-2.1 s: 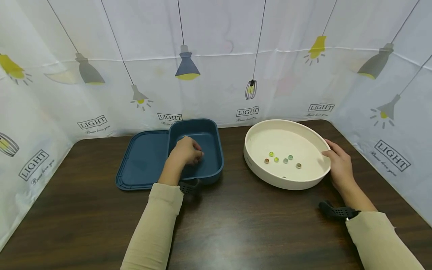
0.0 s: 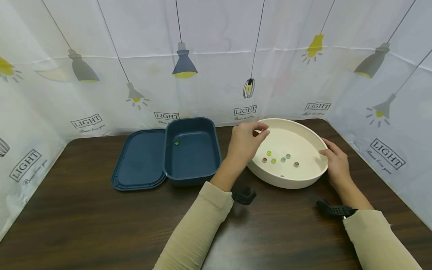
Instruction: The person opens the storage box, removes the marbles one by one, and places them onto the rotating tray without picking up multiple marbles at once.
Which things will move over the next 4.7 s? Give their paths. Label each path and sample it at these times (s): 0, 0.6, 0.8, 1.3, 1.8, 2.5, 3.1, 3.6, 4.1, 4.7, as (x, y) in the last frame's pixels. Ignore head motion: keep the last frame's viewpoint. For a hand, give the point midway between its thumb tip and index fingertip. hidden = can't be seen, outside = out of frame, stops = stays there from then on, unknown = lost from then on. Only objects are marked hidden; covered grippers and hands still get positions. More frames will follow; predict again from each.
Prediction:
brown glass marble: (268, 131) (264, 143) (266, 149) hidden hidden hidden hidden (266, 155) stops
left hand: (272, 129) (269, 141) (270, 146) (270, 149) (275, 149) (274, 152) (275, 148) (257, 143) (205, 138) (190, 138)

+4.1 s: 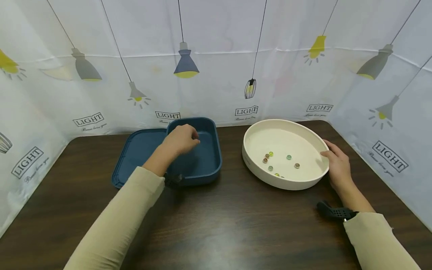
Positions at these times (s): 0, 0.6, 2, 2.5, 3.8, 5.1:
left hand: (206, 138) (191, 138) (198, 138) (212, 137) (266, 142) (274, 150)

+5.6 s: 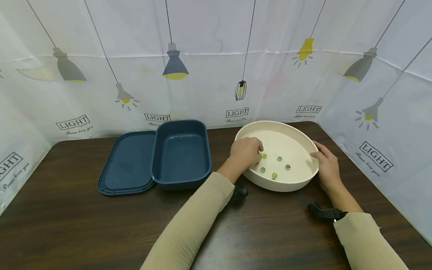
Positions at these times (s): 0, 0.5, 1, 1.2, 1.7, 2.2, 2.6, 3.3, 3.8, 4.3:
clear glass marble: (181, 139) (181, 139) (181, 139) (181, 139) hidden hidden hidden hidden (229, 126) (258, 140)
left hand: (265, 152) (267, 148) (199, 131) (186, 129) (190, 130) (188, 133) (190, 138) (201, 130) (232, 128) (262, 142)

